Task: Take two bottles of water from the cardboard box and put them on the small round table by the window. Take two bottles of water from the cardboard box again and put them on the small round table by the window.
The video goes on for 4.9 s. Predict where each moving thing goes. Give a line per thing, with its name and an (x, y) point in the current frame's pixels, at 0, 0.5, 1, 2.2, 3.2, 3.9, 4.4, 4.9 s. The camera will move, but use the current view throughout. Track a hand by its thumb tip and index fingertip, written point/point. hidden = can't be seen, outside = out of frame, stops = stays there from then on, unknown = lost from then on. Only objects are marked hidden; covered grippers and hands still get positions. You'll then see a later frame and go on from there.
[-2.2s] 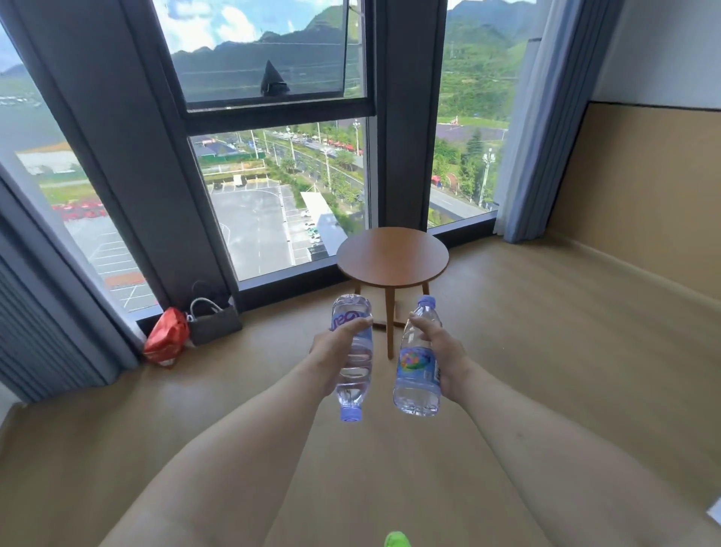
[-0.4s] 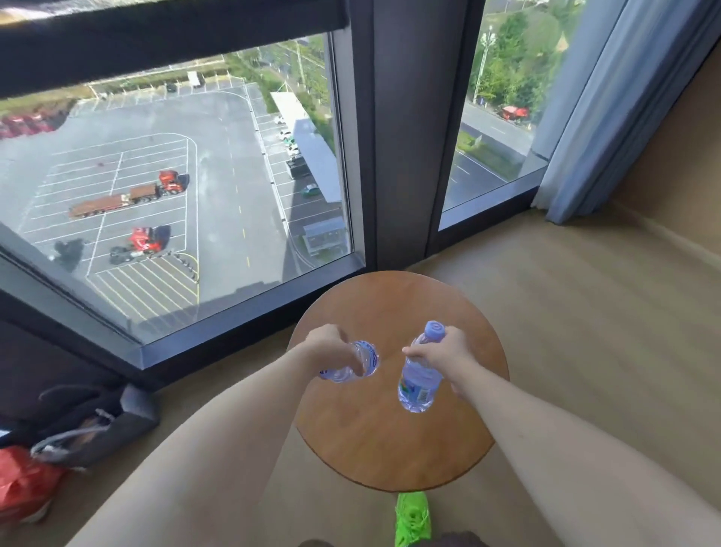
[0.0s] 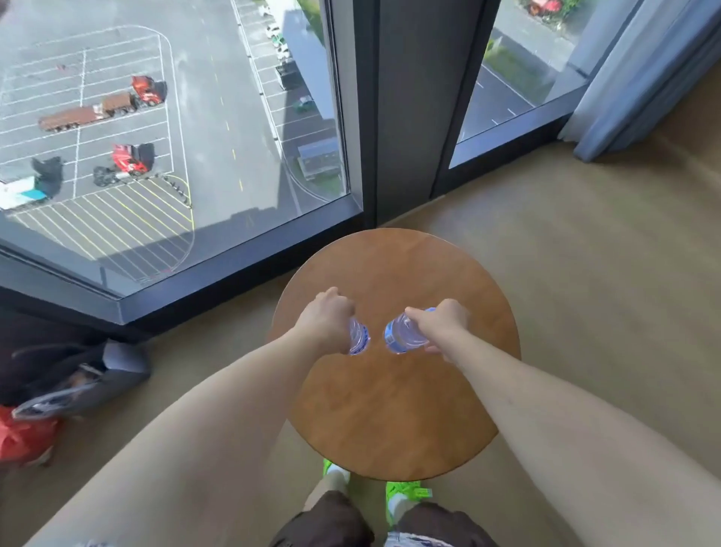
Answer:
clear water bottle with blue cap: (350, 336) (333, 301) (336, 297) hidden hidden hidden hidden hidden
clear water bottle with colorful label: (409, 332) (382, 298) (358, 291) hidden hidden hidden hidden hidden
left hand: (340, 342)/(346, 320) (323, 297)/(339, 281) (330, 295)/(342, 280) outside unknown
right hand: (408, 311)/(426, 322) (382, 274)/(395, 278) (359, 272)/(371, 274) outside/(46, 496) unknown

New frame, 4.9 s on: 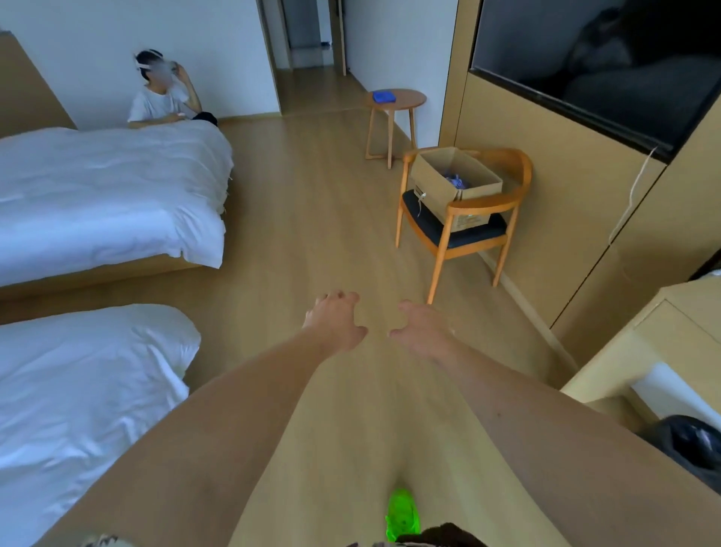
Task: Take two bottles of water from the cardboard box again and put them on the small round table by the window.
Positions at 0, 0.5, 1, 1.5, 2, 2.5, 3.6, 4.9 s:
clear water bottle with blue cap: hidden hidden (453, 185) (453, 185) (453, 185) (456, 186) (455, 173) (468, 201)
clear water bottle with colorful label: hidden hidden (468, 196) (468, 196) (468, 196) (472, 194) (465, 184) (436, 215)
left hand: (365, 329)/(353, 297) (383, 231)/(376, 215) (393, 166)/(394, 159) (426, 155)/(427, 150) (446, 157)/(448, 154) (455, 185)/(461, 182) (473, 168)/(469, 177) (460, 187)/(466, 206)
right hand: (391, 333)/(395, 313) (400, 235)/(403, 225) (407, 173)/(414, 170) (434, 162)/(440, 162) (449, 166)/(457, 170) (458, 194)/(469, 192) (453, 181)/(467, 186) (457, 190)/(447, 209)

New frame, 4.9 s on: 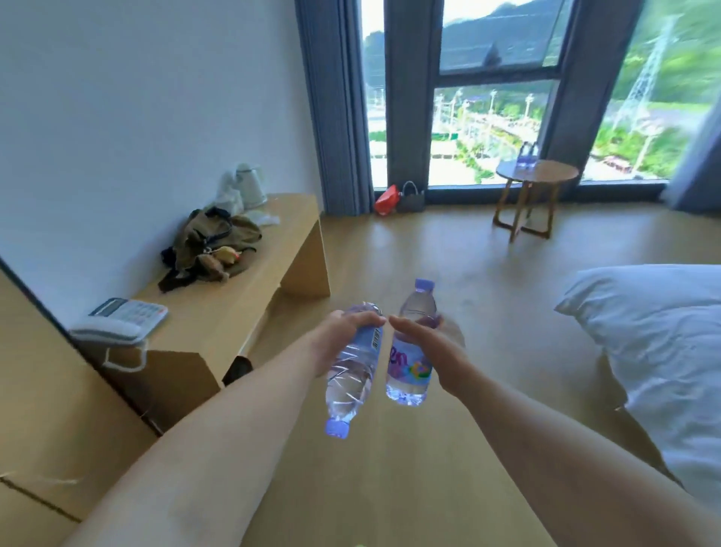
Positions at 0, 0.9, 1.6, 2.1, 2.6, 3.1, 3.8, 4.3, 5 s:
clear water bottle with blue cap: (353, 368) (484, 223) (506, 180) (505, 152) (520, 147) (526, 140) (531, 132) (548, 140) (554, 149)
clear water bottle with colorful label: (412, 345) (529, 222) (541, 175) (533, 149) (544, 142) (546, 137) (546, 135) (560, 143) (562, 152)
left hand: (385, 324)/(382, 327) (511, 201)/(503, 209) (525, 163)/(518, 173) (522, 138)/(516, 147) (534, 136)/(528, 144) (538, 131)/(532, 138) (538, 131)/(536, 131) (555, 137)/(553, 141) (547, 148)/(551, 146)
right hand: (389, 324)/(405, 329) (517, 203)/(525, 215) (531, 160)/(540, 171) (526, 137)/(534, 146) (536, 137)/(542, 139) (539, 134)/(545, 135) (541, 132)/(549, 135) (555, 142)/(561, 142) (557, 152)/(562, 150)

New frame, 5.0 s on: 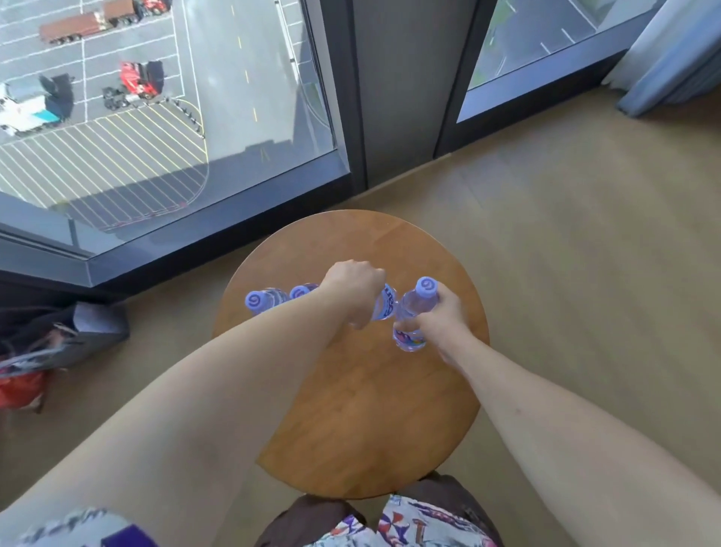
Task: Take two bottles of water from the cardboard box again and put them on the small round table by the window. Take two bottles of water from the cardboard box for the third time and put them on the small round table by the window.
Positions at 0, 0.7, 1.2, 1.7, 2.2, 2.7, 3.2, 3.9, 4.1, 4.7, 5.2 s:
clear water bottle with blue cap: (379, 302) (364, 298) (357, 302) (355, 308) (352, 311) (320, 341) hidden hidden hidden hidden hidden
clear water bottle with colorful label: (415, 316) (397, 299) (385, 301) (385, 299) (384, 303) (362, 338) hidden hidden hidden hidden hidden
left hand: (350, 316)/(364, 290) (347, 300)/(358, 281) (337, 299)/(355, 291) (342, 303)/(361, 290) (347, 307)/(354, 277) (392, 293)/(407, 243) outside unknown
right hand: (398, 331)/(412, 300) (380, 304)/(391, 278) (391, 316)/(377, 288) (392, 306)/(383, 277) (398, 309)/(394, 261) (414, 325)/(466, 265) outside unknown

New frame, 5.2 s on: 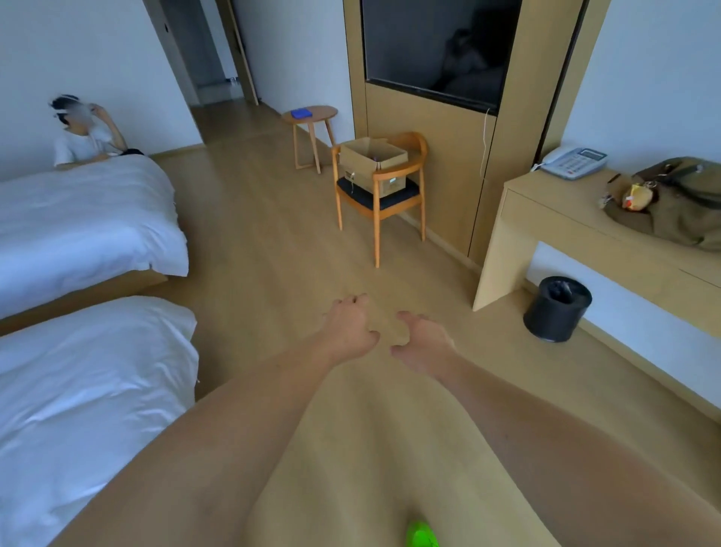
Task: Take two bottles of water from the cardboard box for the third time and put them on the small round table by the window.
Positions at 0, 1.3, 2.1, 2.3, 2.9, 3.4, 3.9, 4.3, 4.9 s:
clear water bottle with blue cap: hidden (365, 161) (365, 161) (365, 161) (365, 161) (365, 161) (366, 163) (364, 161) (372, 127)
clear water bottle with blue cap: hidden hidden hidden hidden (383, 177) (383, 177) (382, 181) (381, 176) (385, 143)
left hand: (379, 331)/(363, 300) (305, 164)/(304, 156) (331, 132)/(332, 129) (334, 129)/(337, 125) (354, 138)/(357, 137) (363, 154)/(362, 154) (367, 166)/(365, 160) (366, 162)/(365, 160) (372, 127)/(376, 129)
right hand: (394, 349)/(396, 313) (317, 170)/(322, 164) (334, 140)/(340, 138) (339, 138)/(346, 137) (360, 146)/(368, 148) (370, 164)/(376, 168) (377, 185)/(387, 182) (375, 178)/(387, 178) (378, 143)/(392, 146)

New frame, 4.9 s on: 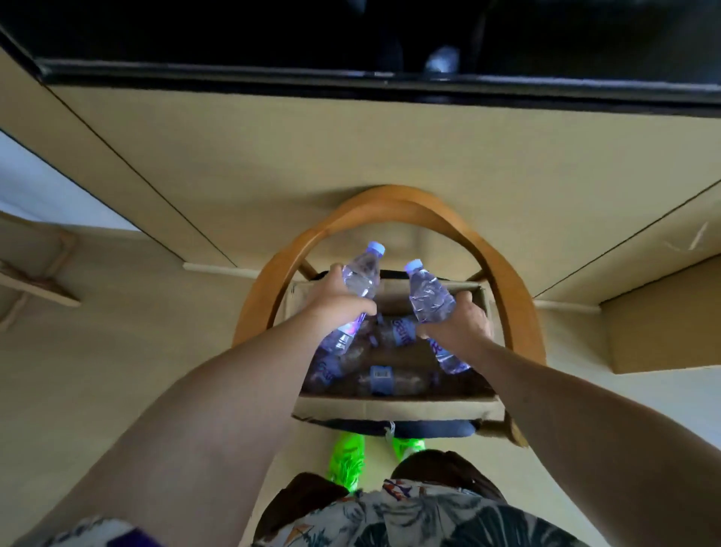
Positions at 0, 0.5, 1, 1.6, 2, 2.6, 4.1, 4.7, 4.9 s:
clear water bottle with blue cap: (354, 298) (437, 235) outside hidden hidden hidden hidden hidden hidden
clear water bottle with blue cap: (436, 316) (545, 292) outside hidden hidden hidden hidden hidden hidden
left hand: (377, 311)/(352, 284) (471, 270)/(447, 210) outside unknown
right hand: (416, 331)/(452, 306) (502, 299)/(563, 289) outside unknown

